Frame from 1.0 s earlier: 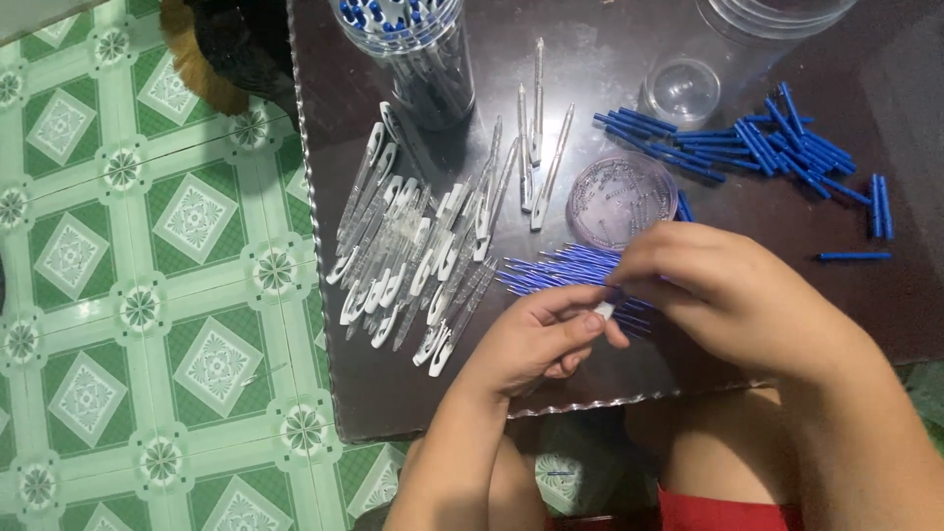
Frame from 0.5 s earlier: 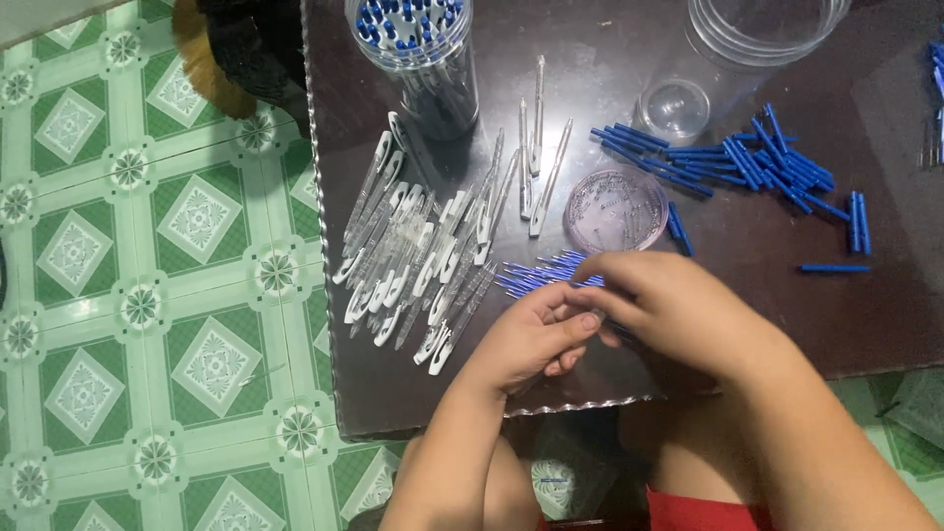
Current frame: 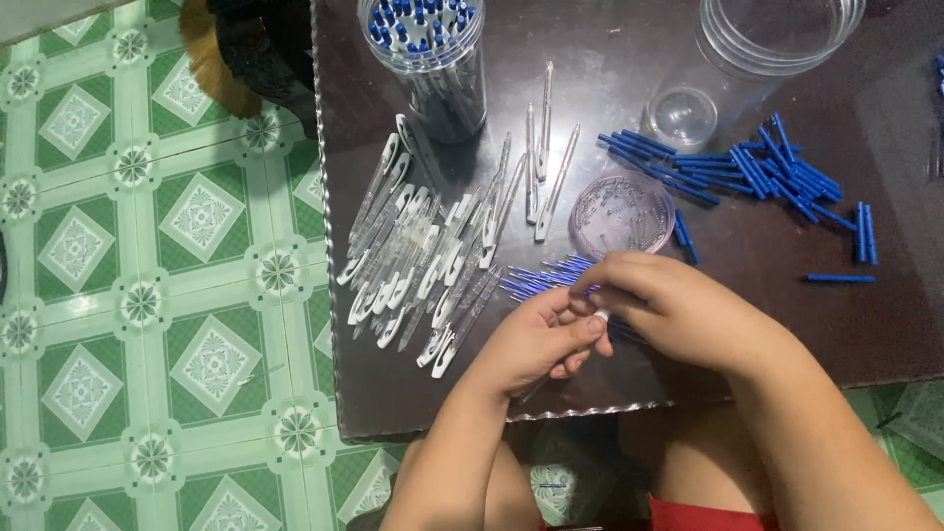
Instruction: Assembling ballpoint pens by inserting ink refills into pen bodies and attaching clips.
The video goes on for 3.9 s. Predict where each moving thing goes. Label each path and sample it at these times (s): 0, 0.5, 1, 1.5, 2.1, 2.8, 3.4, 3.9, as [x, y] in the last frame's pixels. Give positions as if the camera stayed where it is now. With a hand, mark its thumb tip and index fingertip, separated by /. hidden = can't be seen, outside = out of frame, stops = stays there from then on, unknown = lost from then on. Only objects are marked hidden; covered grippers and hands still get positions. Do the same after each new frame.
clear pen body with white clip: [594, 322] [583, 313] [600, 323] [591, 303] [600, 309] [596, 331] [592, 337] [585, 341]
left hand: [603, 322]/[603, 316] [593, 310]/[602, 299] [608, 330]/[611, 319] [597, 312]/[598, 294] [591, 312]/[610, 289] [594, 325]/[614, 317] [592, 326]/[613, 327] [581, 338]/[603, 329]
right hand: [594, 299]/[572, 288] [610, 283]/[597, 274] [613, 295]/[629, 310] [614, 274]/[610, 270] [632, 248]/[648, 265] [636, 303]/[624, 300] [622, 299]/[640, 317] [624, 316]/[602, 314]

